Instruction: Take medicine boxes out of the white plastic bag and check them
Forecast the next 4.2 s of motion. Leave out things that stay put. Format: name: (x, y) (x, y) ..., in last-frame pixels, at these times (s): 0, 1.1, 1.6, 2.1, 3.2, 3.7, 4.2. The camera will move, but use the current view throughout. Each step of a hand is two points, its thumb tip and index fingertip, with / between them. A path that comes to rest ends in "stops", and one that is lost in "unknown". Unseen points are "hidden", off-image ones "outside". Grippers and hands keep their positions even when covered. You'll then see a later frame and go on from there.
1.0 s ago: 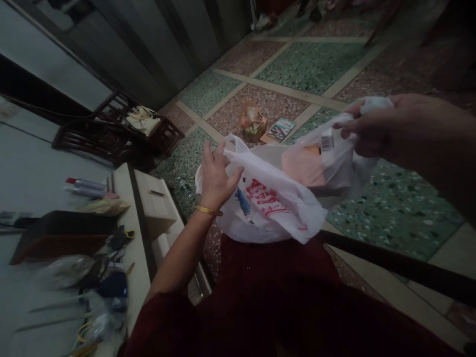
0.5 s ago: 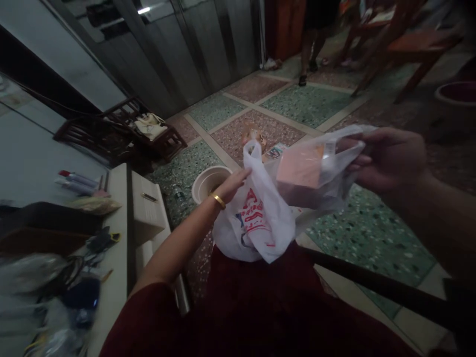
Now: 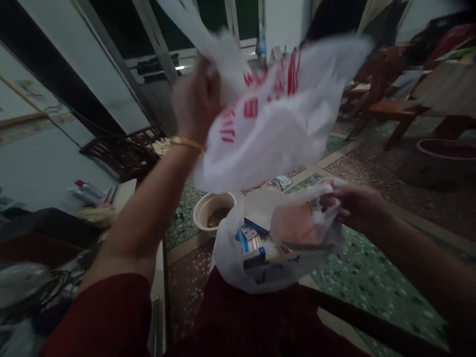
white plastic bag with blue print: (260, 253) (260, 253) (268, 259) (262, 258) (279, 260) (287, 261) (303, 254)
white plastic bag with red print: (271, 114) hidden (249, 209) (252, 209) (239, 203) (243, 194) (243, 200)
pink box: (294, 224) (288, 200) (269, 206) (264, 208) hidden hidden (257, 203)
right hand: (333, 195)/(328, 192) (334, 180)/(333, 176) (286, 211)/(286, 206) (296, 201)/(298, 196) (289, 190)/(282, 186) (288, 198)/(276, 190) (288, 186)/(289, 184)

